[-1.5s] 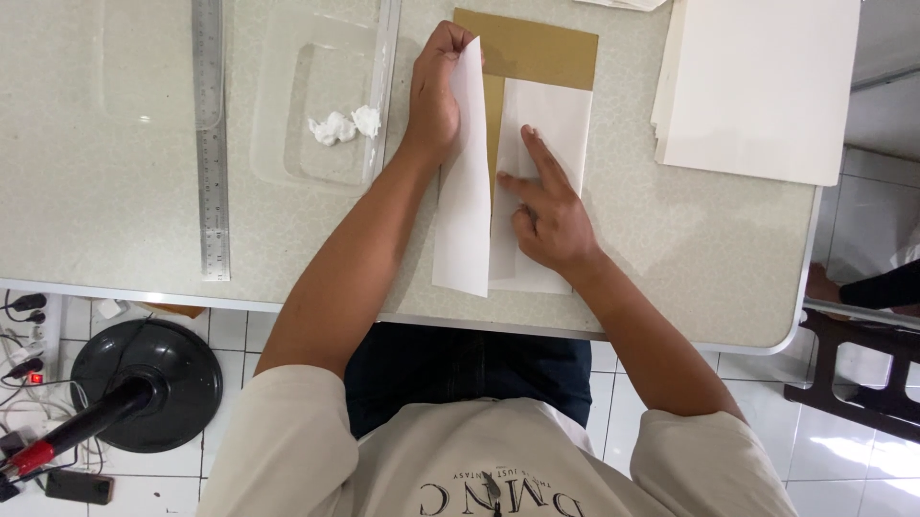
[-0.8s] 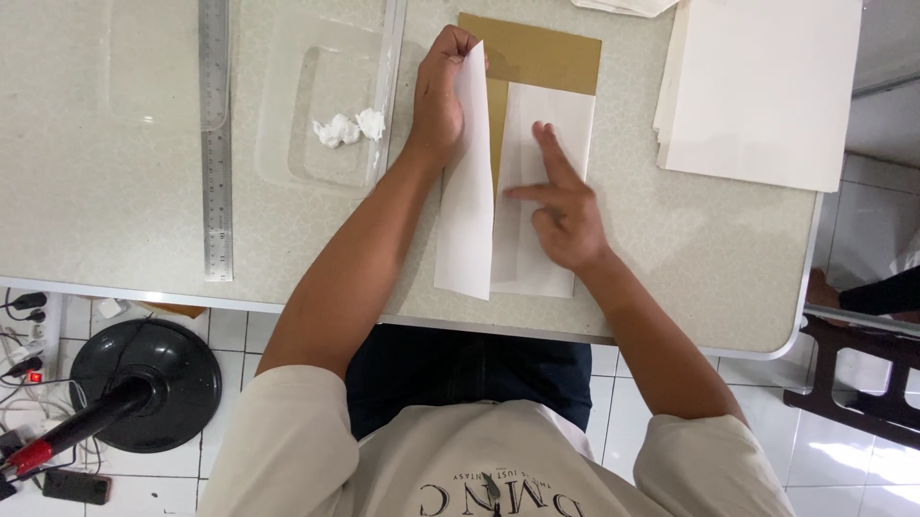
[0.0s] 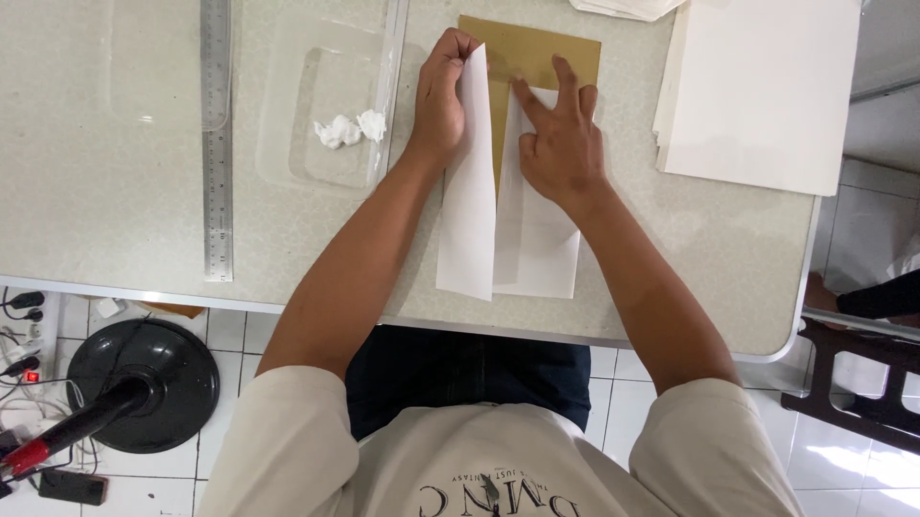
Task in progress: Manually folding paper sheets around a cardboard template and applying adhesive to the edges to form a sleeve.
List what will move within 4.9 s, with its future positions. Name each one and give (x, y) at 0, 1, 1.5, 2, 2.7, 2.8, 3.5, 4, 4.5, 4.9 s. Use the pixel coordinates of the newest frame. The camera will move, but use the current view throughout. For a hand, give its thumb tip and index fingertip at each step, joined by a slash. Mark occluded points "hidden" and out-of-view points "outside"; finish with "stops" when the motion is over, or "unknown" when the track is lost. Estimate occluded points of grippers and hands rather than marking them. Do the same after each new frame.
left hand: (458, 66)/(474, 70) (458, 67)/(473, 71) (460, 66)/(473, 70) (459, 65)/(473, 70) (458, 64)/(469, 71) (458, 66)/(467, 71) (445, 56)/(452, 61) (462, 55)/(471, 57) (471, 58)/(484, 61) (460, 50)/(468, 60)
right hand: (541, 135)/(519, 79) (549, 204)/(514, 169) (559, 224)/(516, 203) (530, 291)/(497, 274) (535, 286)/(498, 272) (540, 259)/(514, 242) (400, 112)/(390, 143) (391, 115)/(393, 132) (386, 121)/(362, 108) (380, 127)/(402, 146)

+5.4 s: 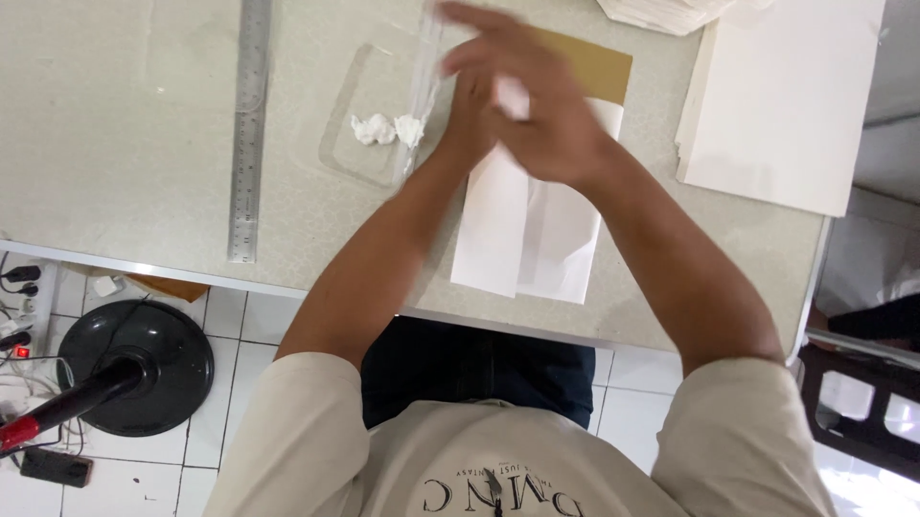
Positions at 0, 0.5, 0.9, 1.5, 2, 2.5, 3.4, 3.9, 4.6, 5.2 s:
left hand: (494, 51)/(495, 73) (495, 64)/(508, 73) (493, 64)/(505, 74) (494, 66)/(510, 75) (497, 64)/(509, 76) (499, 67)/(513, 73) (515, 76)/(540, 46) (528, 83)/(552, 47) (534, 91)/(547, 30) (544, 100)/(563, 43)
right hand: (502, 108)/(449, 80) (527, 293)/(521, 255) (520, 305)/(513, 271) (520, 307)/(507, 279) (548, 314)/(529, 278) (588, 164)/(625, 113) (564, 150)/(608, 101) (556, 159)/(595, 103) (548, 138)/(597, 76) (550, 128)/(626, 57)

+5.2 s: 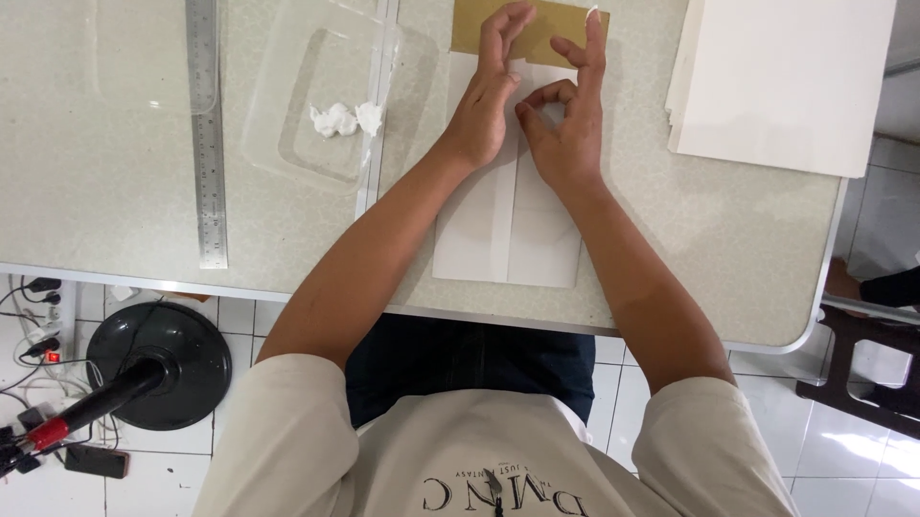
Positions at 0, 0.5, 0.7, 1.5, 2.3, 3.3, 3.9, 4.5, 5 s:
left hand: (512, 76)/(527, 9) (511, 77)/(527, 8) (513, 77)/(530, 9) (509, 113)/(483, 49) (516, 114)/(500, 55) (524, 181)/(507, 59) (531, 143)/(511, 55) (509, 276)/(528, 129) (502, 278)/(526, 140)
right hand: (525, 105)/(595, 20) (517, 119)/(572, 26) (523, 120)/(560, 29) (525, 120)/(558, 33) (520, 108)/(550, 45) (547, 92)/(594, 30) (546, 91)/(596, 29) (551, 98)/(588, 32) (553, 99)/(591, 33)

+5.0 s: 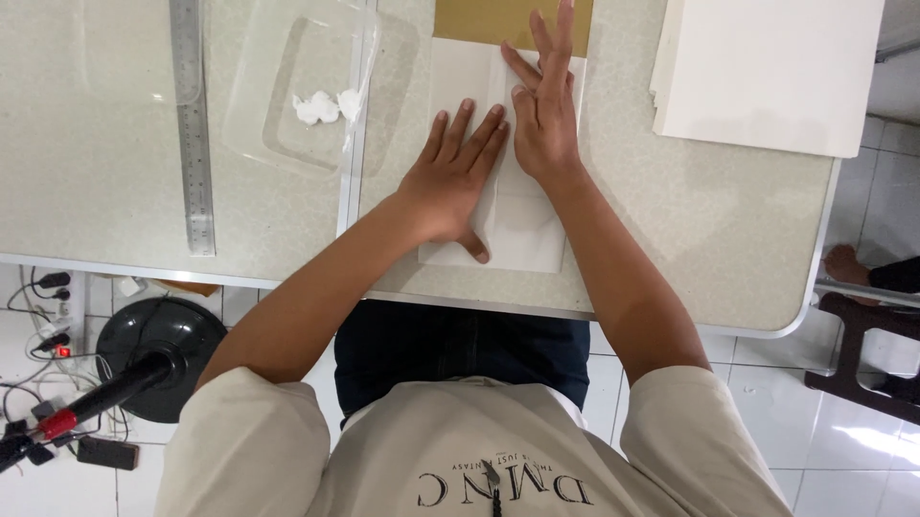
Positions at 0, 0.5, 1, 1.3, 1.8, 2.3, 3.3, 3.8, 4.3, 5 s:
left hand: (485, 265)/(504, 126) (481, 261)/(505, 127) (501, 258)/(506, 128) (513, 239)/(506, 114) (485, 243)/(487, 91) (488, 121)/(456, 49) (485, 93)/(459, 28) (489, 93)/(460, 26) (489, 97)/(460, 27) (488, 105)/(482, 73)
right hand: (529, 84)/(560, 14) (535, 90)/(564, 10) (537, 90)/(567, 9) (552, 72)/(594, 10) (589, 74)/(605, 10) (576, 79)/(601, 16) (535, 155)/(555, 90) (500, 236)/(500, 208) (544, 208)/(494, 193) (558, 139)/(525, 46)

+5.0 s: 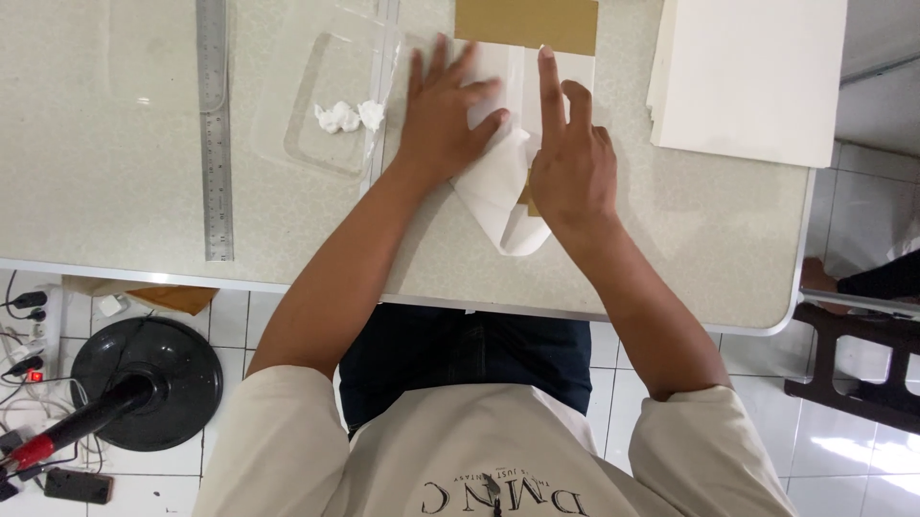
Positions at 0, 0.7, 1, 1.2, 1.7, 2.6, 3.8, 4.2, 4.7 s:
left hand: (506, 114)/(498, 85) (530, 223)/(520, 150) (527, 224)/(523, 152) (528, 227)/(527, 154) (520, 227)/(520, 168) (520, 248)/(529, 184) (531, 226)/(526, 185) (529, 162)/(507, 174) (534, 233)/(531, 154)
right hand: (573, 146)/(548, 59) (558, 167)/(533, 112) (544, 159)/(514, 117) (541, 162)/(502, 115) (543, 175)/(529, 128) (538, 197)/(541, 173) (539, 168)/(540, 118) (540, 142)/(558, 40) (545, 158)/(539, 74)

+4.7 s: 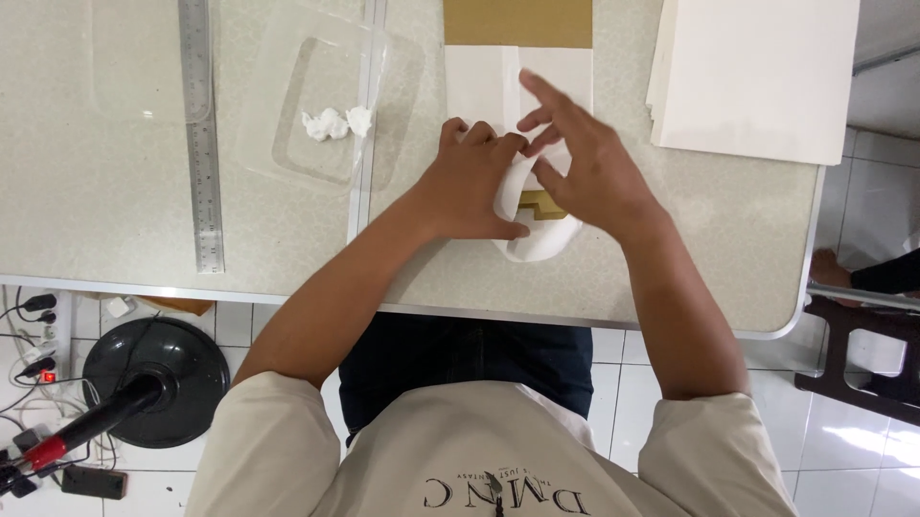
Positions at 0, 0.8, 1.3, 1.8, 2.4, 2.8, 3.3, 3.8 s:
white paper sheet: (519, 151) (519, 147) (518, 137) stops
brown cardboard template: (517, 22) (511, 19) (501, 16) stops
left hand: (527, 240)/(524, 159) (538, 196)/(514, 171) (521, 153)/(494, 157) (515, 146)/(490, 164) (514, 143)/(487, 166) (515, 140)/(483, 161) (517, 144)/(481, 153) (516, 144)/(481, 152)
right hand: (537, 165)/(526, 80) (553, 162)/(575, 56) (547, 145)/(565, 32) (534, 136)/(519, 28) (535, 117)/(505, 34) (536, 127)/(505, 42) (551, 141)/(552, 41) (534, 120)/(520, 47)

